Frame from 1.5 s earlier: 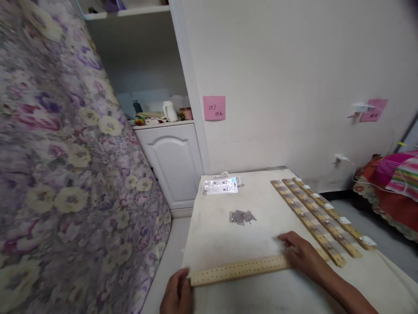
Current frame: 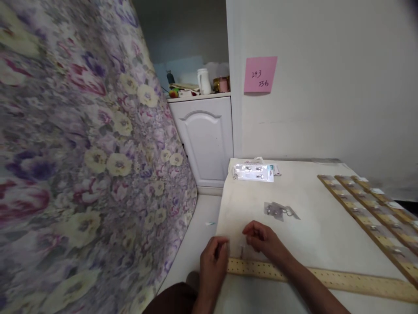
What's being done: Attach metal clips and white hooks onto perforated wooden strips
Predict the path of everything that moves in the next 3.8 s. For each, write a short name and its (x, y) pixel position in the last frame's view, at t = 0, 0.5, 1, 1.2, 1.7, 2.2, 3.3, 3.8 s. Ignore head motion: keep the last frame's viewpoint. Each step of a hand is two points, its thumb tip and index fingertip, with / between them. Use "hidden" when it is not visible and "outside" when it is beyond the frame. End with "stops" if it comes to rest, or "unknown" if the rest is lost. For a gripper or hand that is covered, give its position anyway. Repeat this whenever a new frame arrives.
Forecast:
clear adhesive metal hook: (245, 250) (234, 250) (233, 263) (233, 266) (231, 268) stops
left hand: (227, 244)/(230, 244) (232, 241)/(231, 246) (216, 264)/(218, 264) (231, 284)/(225, 271) (232, 282)/(229, 271) (231, 280)/(229, 273) stops
right hand: (247, 239)/(246, 236) (235, 243)/(236, 243) (236, 250)/(234, 248) (236, 253)/(235, 252) (236, 255)/(233, 253) (238, 255)/(233, 252) (236, 263)/(233, 254) (236, 262)/(232, 252)

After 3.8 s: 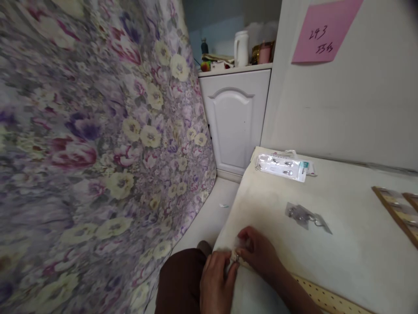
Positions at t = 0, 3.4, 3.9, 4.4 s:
clear adhesive metal hook: (237, 256) (242, 221) stops
clear adhesive metal hook: hidden (312, 231) (258, 252) (262, 256)
left hand: (236, 264)/(235, 260) (248, 263)/(248, 259) (254, 255)/(254, 247) (261, 256)/(256, 247)
right hand: (243, 251)/(241, 240) (310, 230)/(304, 229) (263, 255)/(254, 252) (272, 249)/(265, 239)

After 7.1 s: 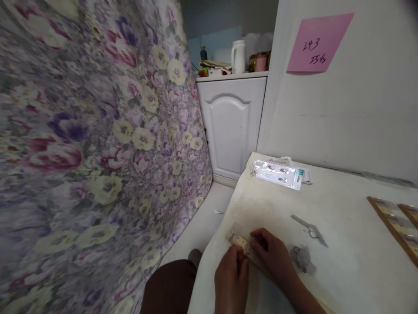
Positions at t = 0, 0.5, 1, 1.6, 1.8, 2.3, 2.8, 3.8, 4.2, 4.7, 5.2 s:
right hand: (254, 243)/(252, 239) (255, 242)/(253, 237) (256, 242)/(253, 238) (255, 242)/(253, 238) (256, 242)/(253, 238) (256, 242)/(253, 237) (253, 243)/(253, 238) (252, 244)/(252, 235) (252, 243)/(253, 234) (253, 241)/(253, 233) (302, 255)/(303, 239)

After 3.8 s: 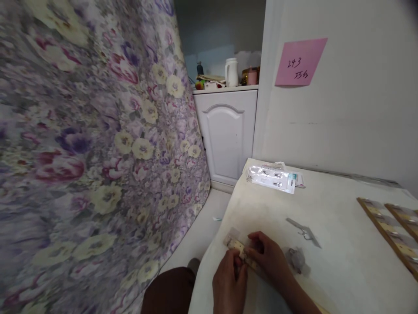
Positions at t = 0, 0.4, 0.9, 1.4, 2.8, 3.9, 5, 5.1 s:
clear adhesive metal hook: (297, 258) (297, 258) (297, 258) (296, 255) (332, 256) (288, 293) (272, 272) (273, 272)
left hand: (242, 265)/(242, 256) (241, 264)/(242, 259) (241, 262)/(243, 265) (240, 260)/(241, 267) (242, 261)/(242, 260) (280, 294)/(274, 298) (271, 276)/(268, 286) (271, 274)/(268, 285)
right hand: (249, 248)/(249, 239) (249, 247)/(250, 238) (249, 244)/(250, 237) (296, 256)/(297, 241) (357, 259)/(331, 244) (307, 289)/(288, 275) (275, 260)/(268, 253) (276, 260)/(268, 254)

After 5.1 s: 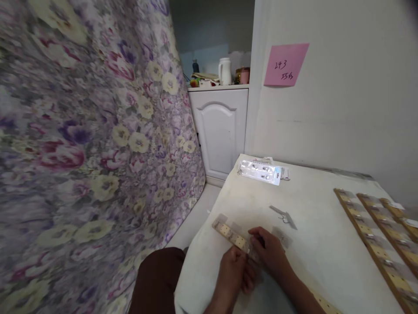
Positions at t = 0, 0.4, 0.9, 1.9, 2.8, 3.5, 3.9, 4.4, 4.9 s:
clear adhesive metal hook: (251, 249) (251, 246) (251, 247) (250, 246) (250, 245) (250, 246) (249, 246) (250, 245) (245, 224)
right hand: (255, 239)/(250, 235) (255, 239)/(250, 235) (255, 238)/(250, 235) (255, 241)/(250, 235) (253, 243)/(251, 235) (252, 244)/(250, 236) (252, 244)/(249, 234) (258, 241)/(254, 235) (301, 269)/(300, 265)

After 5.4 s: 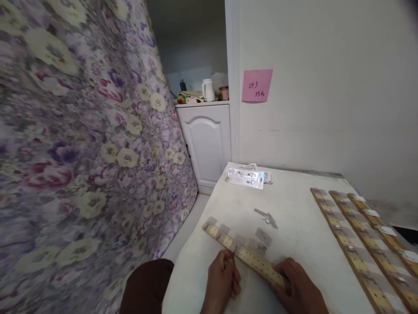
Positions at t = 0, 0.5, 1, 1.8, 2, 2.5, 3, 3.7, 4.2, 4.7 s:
clear adhesive metal hook: (258, 248) (258, 248) (258, 247) (259, 244) (250, 254) (246, 258) (241, 267) (245, 246) stops
right hand: (277, 285)/(275, 277) (258, 273)/(260, 269) (267, 250)/(262, 247) (267, 249)/(264, 250) (259, 260)/(255, 258) (255, 260)/(248, 256) (240, 256)/(240, 255) (249, 240)/(248, 237) stops

